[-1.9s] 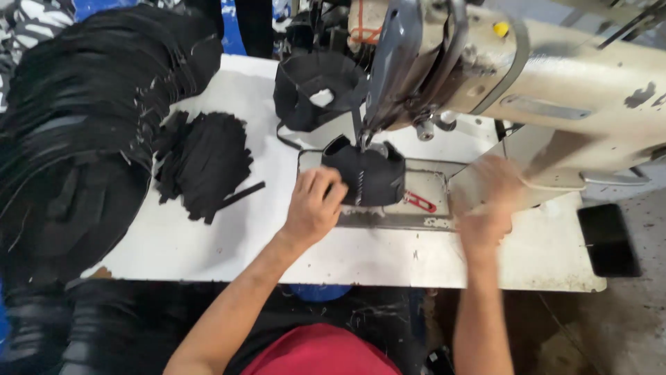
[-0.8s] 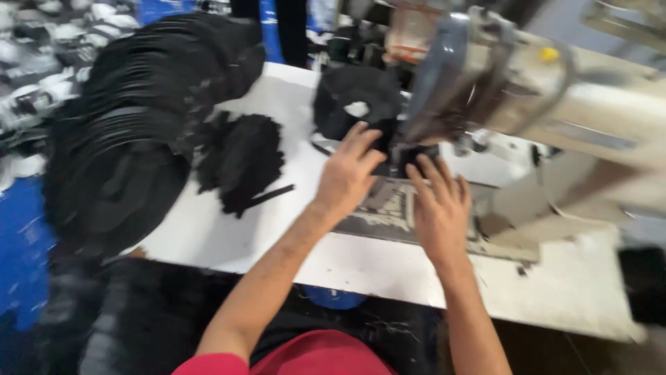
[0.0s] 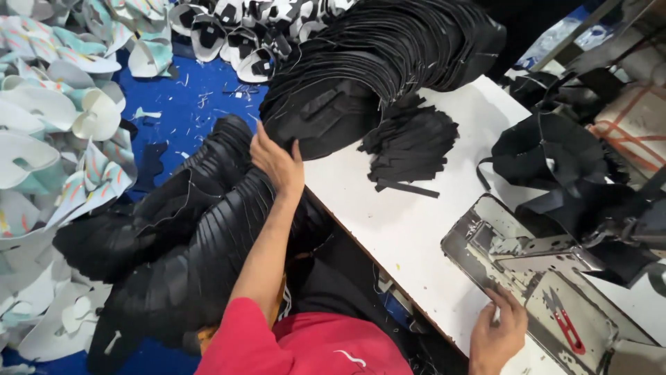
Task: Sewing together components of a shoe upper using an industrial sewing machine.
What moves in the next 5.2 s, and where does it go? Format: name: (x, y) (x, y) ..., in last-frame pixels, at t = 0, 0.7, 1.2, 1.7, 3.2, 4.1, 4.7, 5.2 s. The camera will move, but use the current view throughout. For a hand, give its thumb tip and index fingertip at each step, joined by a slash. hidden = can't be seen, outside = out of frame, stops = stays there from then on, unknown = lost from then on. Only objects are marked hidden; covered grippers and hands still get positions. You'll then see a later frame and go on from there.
black shoe upper: (593, 224) (593, 224) (593, 224) (593, 224) (618, 176) (594, 139) hidden hidden
black shoe upper: (546, 161) (546, 161) (546, 161) (546, 161) (546, 161) (622, 96) hidden hidden
black shoe upper: (323, 118) (460, 278) (472, 265) (559, 302) (562, 281) (562, 281) (562, 281) (561, 289)
black fabric strip: (409, 189) (409, 189) (409, 189) (409, 189) (409, 189) (409, 189) (409, 189) (425, 201)
red thread snips: (565, 323) (565, 323) (565, 323) hidden (588, 325) outside (571, 335) (594, 348)
left hand: (296, 142)/(257, 122) (410, 218)/(408, 202) (514, 345)/(497, 311) (560, 301)/(571, 271) (607, 202)/(625, 169) (568, 112)/(557, 106) (512, 170)/(515, 157) (430, 206)/(429, 197)
right hand: (492, 305)/(490, 290) (540, 338)/(521, 309) (490, 343)/(497, 331) (583, 307)/(596, 300) (587, 339)/(600, 329) (664, 290)/outside (558, 336)/(571, 329) (583, 343)/(589, 335)

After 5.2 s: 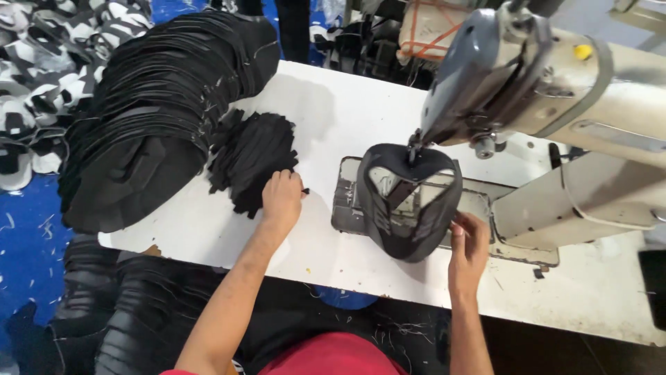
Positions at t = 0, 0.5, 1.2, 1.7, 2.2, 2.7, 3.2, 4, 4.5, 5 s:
black shoe upper: (411, 200) (412, 194) (406, 191) (405, 194) (404, 196) (402, 200) (402, 200) (401, 203) (402, 205) (399, 191)
black fabric strip: (300, 191) (433, 215) (413, 202) (412, 190) (410, 194) (405, 189) (405, 182) (402, 181) (402, 182) (442, 154)
red thread snips: (467, 220) (494, 215) stops
left hand: (305, 192)/(299, 186) (375, 208)/(374, 205) (377, 201)/(370, 196) (397, 169)/(391, 163) (405, 167)/(394, 166) (406, 165)/(382, 155) (394, 163)/(400, 157) (387, 168)/(400, 161) (378, 138)/(394, 134) (386, 162)/(365, 165)
right hand: (456, 225)/(459, 215) (426, 185)/(471, 155) (450, 199)/(430, 179) (419, 190)/(419, 179) (418, 187)/(418, 182) (416, 186)/(418, 174) (417, 178)/(422, 168) (498, 192)/(521, 163) (580, 222)/(633, 202) (594, 219)/(662, 193)

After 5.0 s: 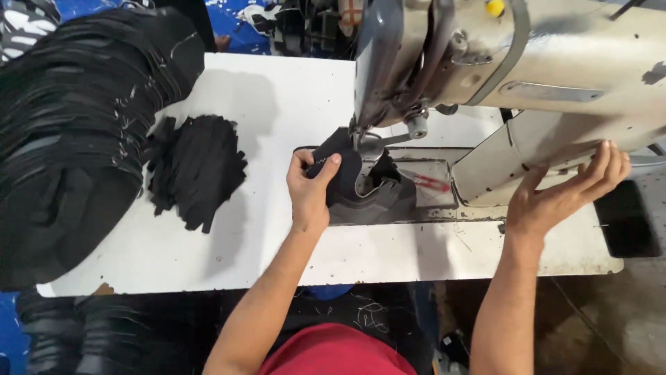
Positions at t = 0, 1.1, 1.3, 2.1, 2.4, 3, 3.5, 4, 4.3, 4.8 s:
black shoe upper: (359, 182) (357, 176) (361, 176) (354, 146) (346, 139) (343, 118) stops
black shoe upper: (60, 221) (60, 221) (60, 221) (60, 221) (60, 221) (60, 255) (320, 243) (347, 242) (370, 193) (370, 177)
black fabric strip: (391, 140) (350, 128) (351, 120) (340, 89) (328, 93) (326, 65) stops
left hand: (336, 159)/(315, 164) (332, 195)/(335, 189) (340, 202)/(354, 167) (342, 166)/(341, 144) (341, 174)/(333, 144) (7, 322)/outside (264, 206)/(244, 192) (380, 301)/(365, 270) (357, 186)/(346, 160) (344, 136)/(337, 130)
right hand: (544, 180)/(599, 147) (385, 223)/(399, 175) (388, 200)/(371, 173) (402, 161)/(370, 135) (398, 188)/(403, 152) (373, 253)/(365, 247) (392, 244)/(390, 242) (385, 280)/(396, 228) (390, 170)/(401, 158) (388, 138)/(390, 146)

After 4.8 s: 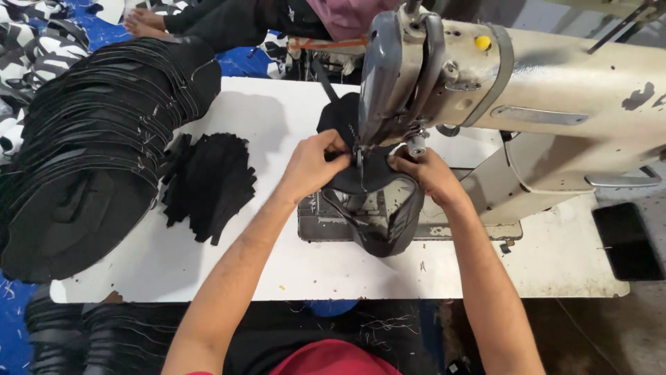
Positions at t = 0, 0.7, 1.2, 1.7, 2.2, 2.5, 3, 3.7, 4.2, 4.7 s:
black shoe upper: (341, 117) (337, 115) (337, 122) (331, 123) (334, 124) (327, 117) (325, 120) (325, 131) (320, 128) (315, 127)
black shoe upper: (373, 198) (369, 214) stops
black fabric strip: (324, 79) hidden hidden (294, 90) (291, 89) (283, 94) (275, 100) (281, 121) (279, 119) (266, 103)
red thread snips: (435, 193) (433, 189) (392, 152) (411, 150) (428, 162) hidden hidden hidden hidden hidden
left hand: (347, 159)/(341, 152) (344, 132)/(327, 117) (344, 127)/(326, 108) (332, 123)/(307, 92) (330, 125)/(309, 107) (321, 117)/(301, 105) (276, 110)/(275, 84) (291, 119)/(283, 109) (297, 121)/(294, 120) (283, 108)/(268, 106)
right hand: (390, 161)/(392, 168) (436, 189)/(437, 184) (392, 144)/(387, 129) (412, 154)/(423, 145) (425, 166)/(433, 155) (397, 146)/(396, 134) (409, 212)/(414, 203) (403, 212)/(410, 194) (403, 211)/(407, 203) (404, 210)/(408, 200)

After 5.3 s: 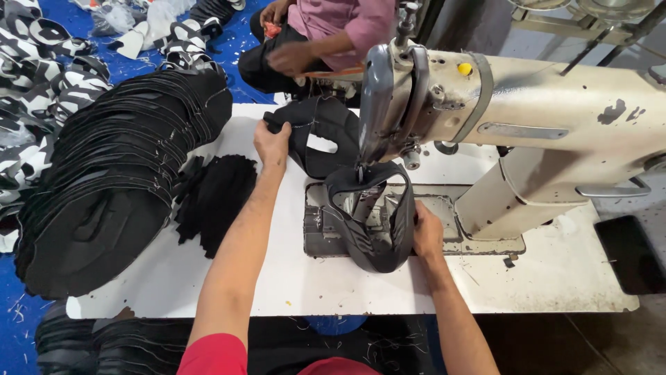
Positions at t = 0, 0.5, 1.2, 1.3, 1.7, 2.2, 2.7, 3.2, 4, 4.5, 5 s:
black shoe upper: (369, 216) (369, 216) (369, 216) (369, 216) (366, 221) (350, 215) (360, 217) (364, 224) (366, 218) (364, 219) (359, 223)
black fabric strip: hidden hidden hidden hidden (212, 238) (285, 244) (335, 239) (352, 215) (359, 234) (357, 233) (354, 226)
left hand: (288, 123)/(276, 124) (291, 121)/(281, 121) (264, 234)/(255, 219) (239, 235)/(231, 222) (230, 213)/(230, 213) (290, 240)/(294, 239) (332, 246)/(333, 243) (351, 185)/(348, 194) (358, 199)/(349, 196) (358, 195)/(340, 179) (356, 189)/(339, 175)
right hand: (404, 215)/(408, 206) (406, 215)/(409, 205) (419, 220)/(416, 209) (419, 219)/(414, 209) (384, 238)/(407, 210) (371, 210)/(414, 170) (401, 219)/(378, 196) (381, 213)/(369, 197) (377, 214)/(372, 204) (374, 214)/(369, 202) (371, 204)/(366, 188)

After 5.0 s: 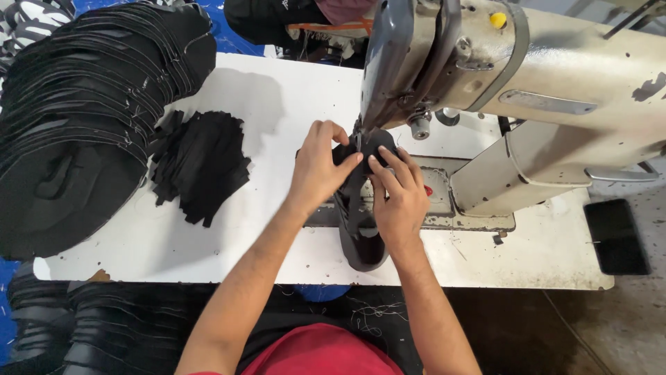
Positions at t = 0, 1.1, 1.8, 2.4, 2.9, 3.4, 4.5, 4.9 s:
black shoe upper: (362, 196) (361, 197) (362, 192) (359, 196) (350, 169) (355, 173) (363, 161) (363, 141)
black fabric strip: (354, 198) (355, 194) (356, 187) (355, 180) (392, 155) (388, 150) (357, 122) (351, 107)
left hand: (359, 159)/(342, 142) (349, 180)/(356, 169) (350, 172)/(356, 160) (343, 119)/(344, 107) (337, 157)/(310, 168) (305, 183)/(299, 179) (342, 192)/(352, 153) (350, 175)/(352, 147)
right hand: (374, 176)/(371, 158) (373, 170)/(372, 150) (519, 202)/(543, 182) (482, 198)/(494, 170) (484, 188)/(494, 167) (551, 198)/(596, 172) (390, 192)/(375, 154) (401, 170)/(383, 134)

